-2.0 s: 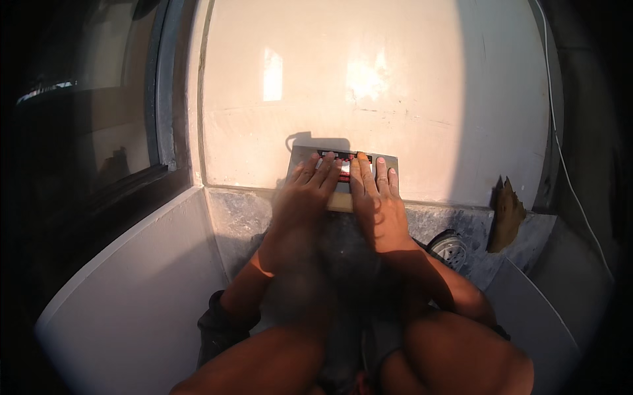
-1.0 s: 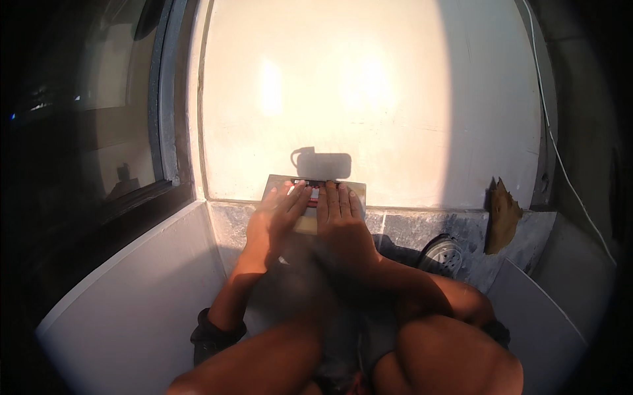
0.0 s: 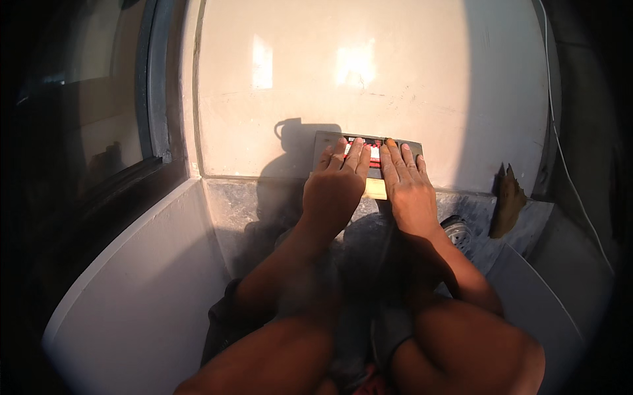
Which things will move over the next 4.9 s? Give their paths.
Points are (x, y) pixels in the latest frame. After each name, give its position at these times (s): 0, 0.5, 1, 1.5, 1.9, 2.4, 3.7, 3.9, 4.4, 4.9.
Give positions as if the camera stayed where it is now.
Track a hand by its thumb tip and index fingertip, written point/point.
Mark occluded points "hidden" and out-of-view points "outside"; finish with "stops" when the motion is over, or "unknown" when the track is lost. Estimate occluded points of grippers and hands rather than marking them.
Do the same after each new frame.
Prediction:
wide metal scraper with wooden handle: (369, 164) (397, 172) (396, 131) (544, 193) (566, 213) (557, 208) (443, 178) (543, 166) (454, 124) (433, 123)
left hand: (353, 181)/(361, 153) (381, 186)/(393, 153) (349, 131)/(375, 81) (443, 157)/(422, 106) (424, 119)/(401, 78) (490, 146)/(500, 120) (397, 184)/(399, 181) (405, 224)/(409, 218) (438, 157)/(464, 120) (416, 132)/(436, 112)
right hand: (392, 180)/(387, 148) (421, 185)/(416, 154) (442, 156)/(428, 118) (527, 216)/(532, 213) (552, 223)/(552, 229) (544, 221)/(544, 223) (441, 218)/(450, 192) (527, 193)/(526, 180) (458, 146)/(456, 128) (454, 153)/(471, 121)

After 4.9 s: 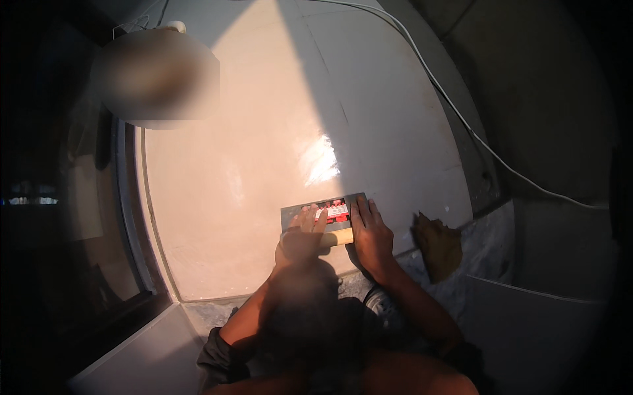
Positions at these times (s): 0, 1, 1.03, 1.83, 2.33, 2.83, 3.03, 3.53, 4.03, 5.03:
wide metal scraper with wooden handle: (324, 221) (330, 222) (328, 222) (324, 219) (326, 216) (328, 213) (328, 212) (325, 216) (327, 217) (214, 347)
worn yellow-brown sponge: (437, 247) (437, 247) (437, 247) (437, 247) (437, 247) (437, 247) (437, 247) (437, 247) (437, 247) (400, 202)
left hand: (315, 234)/(324, 211) (325, 236)/(327, 208) (325, 235)/(326, 207) (312, 228)/(320, 203) (314, 225)/(324, 201) (314, 224)/(324, 201) (314, 224)/(325, 200) (309, 228)/(321, 201) (309, 223)/(322, 202) (235, 371)/(217, 357)
right hand: (357, 233)/(355, 202) (362, 230)/(359, 201) (361, 228)/(357, 200) (357, 220)/(353, 199) (359, 221)/(355, 199) (361, 218)/(357, 197) (362, 218)/(358, 198) (358, 219)/(355, 199) (358, 220)/(356, 199) (376, 190)/(379, 185)

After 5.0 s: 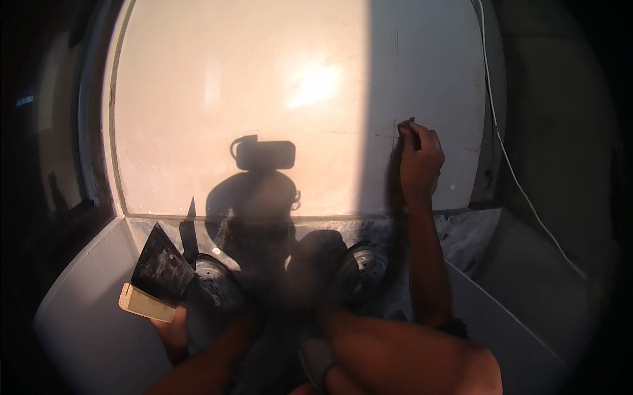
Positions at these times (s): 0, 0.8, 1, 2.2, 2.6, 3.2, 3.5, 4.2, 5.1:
wide metal scraper with wooden handle: (158, 276) (177, 267) (181, 273) (181, 309) (183, 318) (187, 308) (191, 317) (189, 303) (178, 312)
worn yellow-brown sponge: (420, 158) (406, 162) (412, 158) (259, 151) (335, 37) (368, 30) (318, 145) (300, 172) (427, 182)
left hand: (179, 308)/(161, 289) (194, 302)/(184, 283) (196, 299)/(182, 280) (203, 312)/(189, 300) (204, 316)/(190, 306) (204, 319)/(191, 308) (204, 326)/(192, 315) (204, 326)/(191, 314) (202, 330)/(191, 320)
right hand: (395, 133)/(400, 130) (384, 136)/(389, 134) (390, 131)/(394, 128) (233, 150)/(231, 137) (302, 18)/(305, 16) (321, 6)/outside (296, 145)/(284, 118) (272, 203)/(249, 187) (419, 207)/(410, 206)

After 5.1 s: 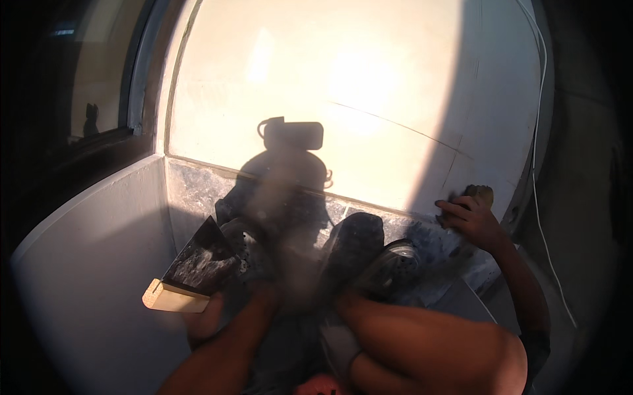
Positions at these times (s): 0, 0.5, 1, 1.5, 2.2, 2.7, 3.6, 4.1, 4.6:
wide metal scraper with wooden handle: (195, 270) (235, 247) (406, 150) (362, 166) (364, 164) (355, 158) (338, 170) (401, 120) (373, 148)
worn yellow-brown sponge: (473, 202) (471, 173) (467, 211) stops
left hand: (217, 294)/(206, 280) (224, 280)/(208, 258) (350, 260)/(370, 225) (305, 219)/(287, 149) (308, 226)/(275, 144) (310, 229)/(276, 146) (306, 226)/(272, 147) (311, 222)/(284, 148) (333, 242)/(314, 192)
right hand: (458, 223)/(451, 220) (446, 159)/(460, 145) (368, 189)/(387, 155) (373, 180)/(378, 139) (368, 179)/(373, 135) (361, 173)/(366, 132) (349, 175)/(356, 142) (404, 142)/(419, 103) (364, 160)/(414, 134)

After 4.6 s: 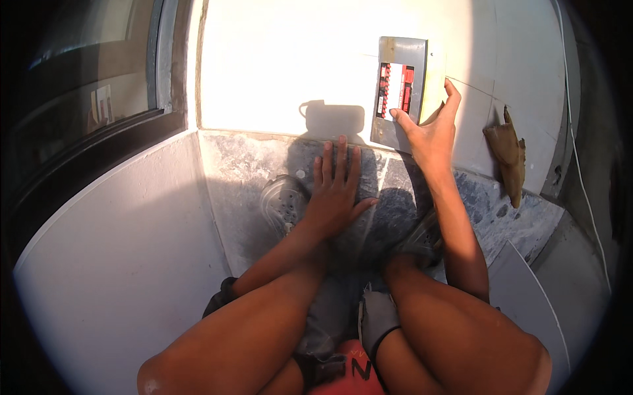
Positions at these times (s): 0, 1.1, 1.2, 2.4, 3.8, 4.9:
wide metal scraper with wooden handle: (405, 96) (399, 91) (397, 91) (407, 88) (455, 133) hidden
right hand: (398, 109)/(444, 79) (393, 108)/(440, 79) (390, 108)/(438, 78) (397, 103)/(443, 75) (471, 142)/(454, 100) unknown

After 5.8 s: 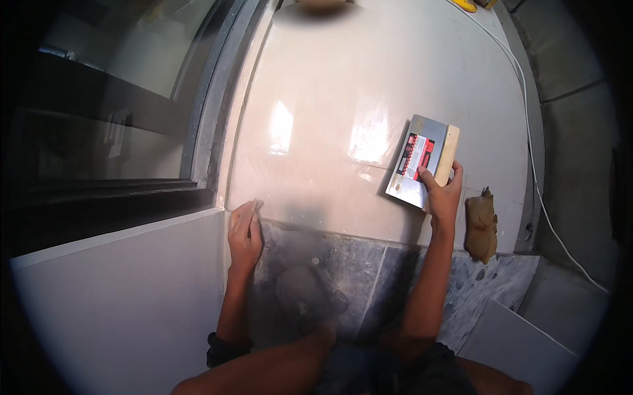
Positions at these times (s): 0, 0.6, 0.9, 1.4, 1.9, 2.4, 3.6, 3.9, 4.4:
wide metal scraper with wooden handle: (422, 164) (307, 166) (318, 164) (278, 162) (299, 166) (310, 220) (286, 204) (288, 220) (281, 198)
left hand: (253, 216)/(254, 200) (267, 218)/(254, 197) (267, 218)/(254, 196) (261, 219)/(249, 199) (258, 220)/(248, 200) (271, 235)/(245, 212) (270, 207)/(272, 186) (271, 222)/(272, 200) (264, 204)/(265, 182)
right hand: (419, 168)/(444, 160) (304, 186)/(330, 147) (316, 186)/(340, 146) (286, 182)/(303, 139) (308, 183)/(315, 151) (316, 234)/(300, 206) (284, 213)/(279, 186) (284, 225)/(279, 200) (280, 210)/(274, 184)

